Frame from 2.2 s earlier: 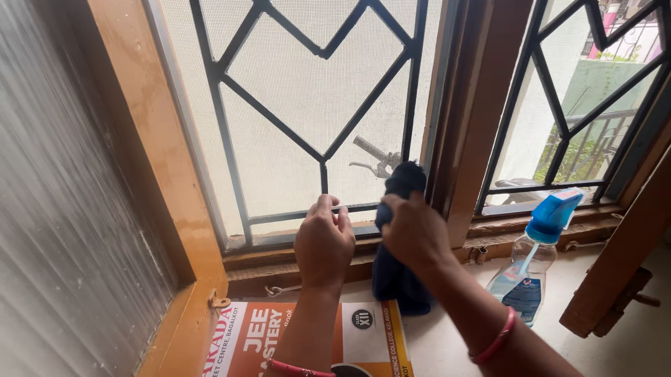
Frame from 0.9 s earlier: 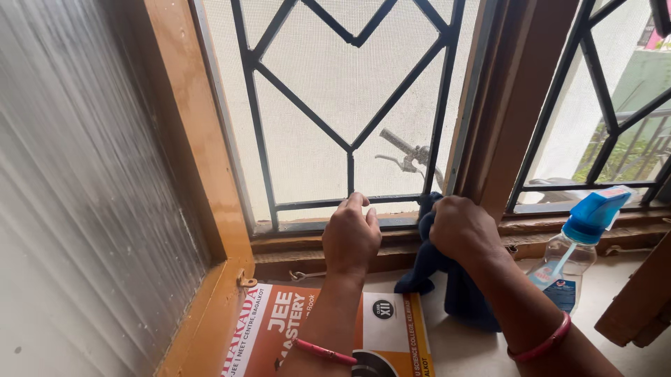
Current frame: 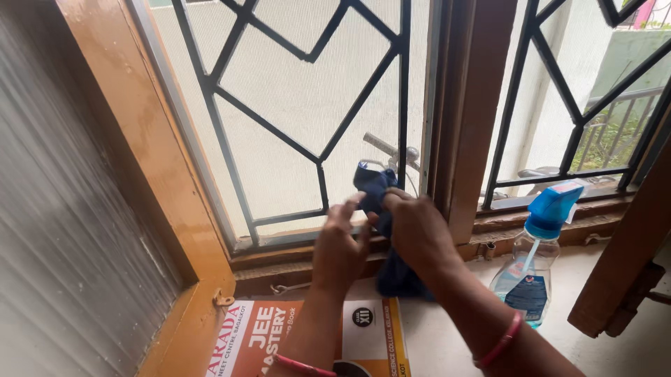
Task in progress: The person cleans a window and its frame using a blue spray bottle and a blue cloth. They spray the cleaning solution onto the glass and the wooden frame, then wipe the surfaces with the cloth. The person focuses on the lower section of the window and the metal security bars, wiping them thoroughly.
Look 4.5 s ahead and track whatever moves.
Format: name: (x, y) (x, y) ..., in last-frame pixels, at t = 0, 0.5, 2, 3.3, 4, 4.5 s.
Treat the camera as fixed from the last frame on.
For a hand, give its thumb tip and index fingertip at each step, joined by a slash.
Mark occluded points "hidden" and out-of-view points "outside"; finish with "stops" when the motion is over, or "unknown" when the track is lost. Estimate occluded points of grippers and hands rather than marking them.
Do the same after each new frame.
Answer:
dark blue cloth: (385, 222) (407, 202) (360, 225) (370, 224) (352, 223) (369, 111)
left hand: (371, 215)/(359, 194) (388, 218)/(373, 192) (311, 211)/(310, 204) (325, 214)/(317, 209) stops
right hand: (391, 212)/(386, 206) (427, 196)/(415, 170) (372, 227)/(351, 216) (385, 224)/(356, 203) (370, 230)/(345, 210) (386, 106)/(353, 69)

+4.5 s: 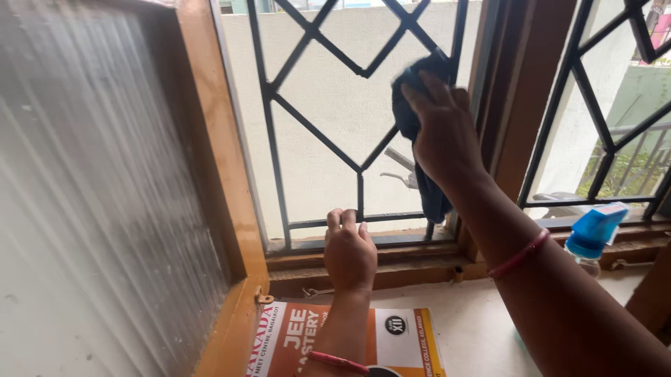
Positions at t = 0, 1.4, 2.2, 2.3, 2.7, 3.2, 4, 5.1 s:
dark blue cloth: (416, 128) (392, 85) (318, 102) (335, 117) (324, 160) (353, 210) (355, 207) (372, 230)
left hand: (363, 224)/(351, 214) (359, 227)/(348, 213) (350, 229)/(341, 216) (350, 231)/(341, 217) (353, 230)/(349, 216) (347, 224)/(351, 217) (348, 223)/(350, 217) (340, 211)/(340, 211)
right hand: (433, 125)/(406, 89) (397, 68)/(377, 22) (332, 45)/(333, 34) (336, 61)/(337, 42) (314, 112)/(311, 86) (352, 177)/(350, 154) (361, 179)/(352, 149) (374, 216)/(369, 197)

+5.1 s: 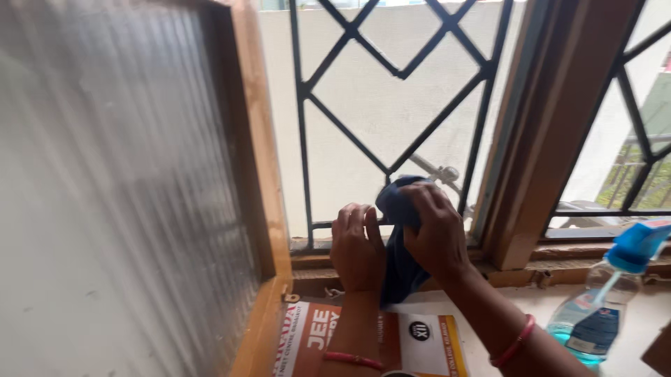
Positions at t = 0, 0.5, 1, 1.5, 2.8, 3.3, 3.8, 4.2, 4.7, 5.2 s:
dark blue cloth: (399, 232) (439, 260) (433, 267) (421, 245) (449, 262) (443, 260) (475, 171) (460, 237) (470, 187) (464, 233)
left hand: (369, 212)/(367, 212) (381, 225)/(376, 223) (383, 224)/(379, 224) (388, 224)/(382, 221) (383, 223)/(376, 221) stops
right hand: (402, 218)/(398, 199) (453, 225)/(440, 210) (448, 230)/(432, 215) (433, 233)/(415, 213) (449, 224)/(437, 212) (440, 232)/(430, 210) (485, 193)/(479, 146) (469, 225)/(462, 209) (476, 201)/(473, 159) (466, 219)/(464, 196)

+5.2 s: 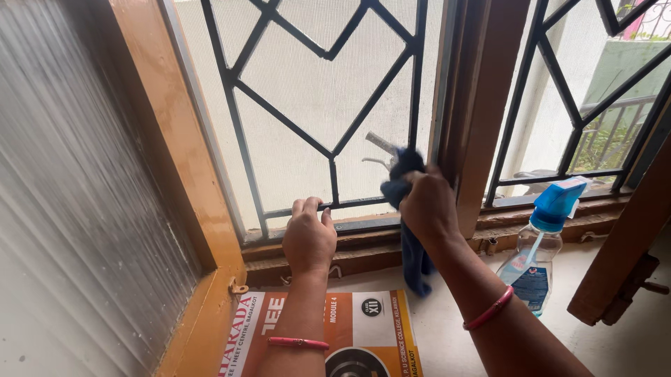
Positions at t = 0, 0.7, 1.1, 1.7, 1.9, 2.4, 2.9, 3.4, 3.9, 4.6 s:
dark blue cloth: (407, 209) (372, 214) (381, 221) (366, 222) (375, 221) (371, 217) (379, 216) (387, 219) (388, 217) (364, 235)
left hand: (325, 210)/(318, 205) (326, 209)/(319, 203) (326, 211)/(319, 204) (328, 211)/(320, 204) (328, 210)/(321, 204) (327, 210)/(320, 203) (327, 211)/(320, 204) (326, 211)/(320, 204) (324, 212)/(318, 204) (334, 193)/(326, 195)
right hand: (408, 196)/(405, 173) (375, 205)/(366, 188) (386, 207)/(376, 189) (369, 213)/(355, 187) (380, 210)/(367, 187) (378, 207)/(363, 186) (383, 205)/(369, 186) (387, 209)/(377, 191) (390, 208)/(380, 192) (367, 222)/(349, 215)

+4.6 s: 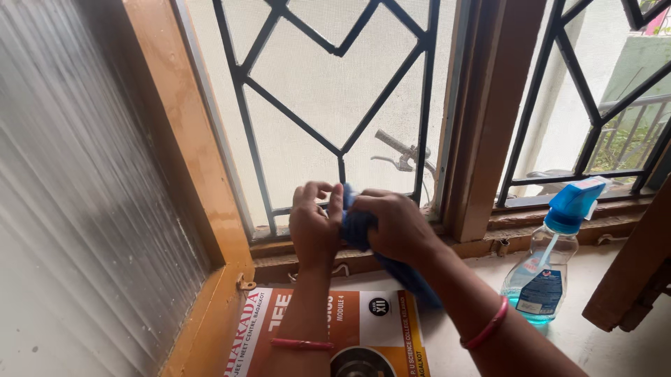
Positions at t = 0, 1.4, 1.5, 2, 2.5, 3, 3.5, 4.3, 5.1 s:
dark blue cloth: (367, 232) (356, 243) (352, 242) (352, 240) (350, 188) (347, 201) (342, 201) (346, 217) (349, 205)
left hand: (337, 190)/(329, 192) (325, 200)/(321, 192) (310, 200)/(308, 193) (317, 200)/(317, 186) (329, 191)/(320, 177) (329, 191)/(323, 168) (331, 185)/(326, 172) (335, 188)/(324, 179) (339, 181)/(327, 168)
right hand: (371, 219)/(352, 213) (365, 209)/(363, 208) (365, 211)/(363, 210) (356, 224)/(358, 207) (352, 199)/(350, 167) (355, 212)/(346, 185) (354, 197)/(347, 172) (353, 222)/(350, 188) (356, 218)/(349, 176)

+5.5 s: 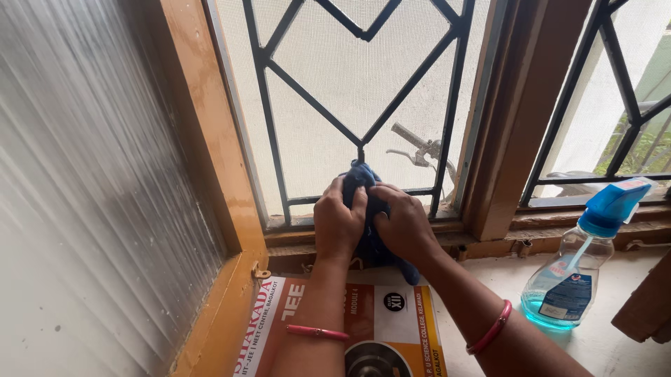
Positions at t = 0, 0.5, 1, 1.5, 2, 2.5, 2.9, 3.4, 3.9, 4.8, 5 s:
dark blue cloth: (370, 215) (370, 210) (371, 203) (372, 186) (366, 187) (368, 208) (367, 199) (368, 192) (370, 186) (365, 201) (369, 188)
left hand: (359, 184)/(351, 177) (361, 181)/(353, 177) (363, 178)/(352, 170) (366, 178)/(355, 163) (360, 180)/(350, 165) (360, 185)/(351, 174) (358, 185)/(350, 176) (360, 184)/(351, 174) (363, 185)/(353, 169) (359, 189)/(351, 182) (361, 188)/(351, 171)
right hand: (380, 214)/(372, 187) (379, 213)/(369, 180) (377, 211)/(370, 176) (374, 205)/(374, 169) (369, 206)/(373, 171) (369, 207)/(368, 181) (367, 210)/(365, 175) (365, 210)/(369, 168) (370, 211)/(376, 165) (366, 212)/(369, 181) (368, 210)/(370, 165)

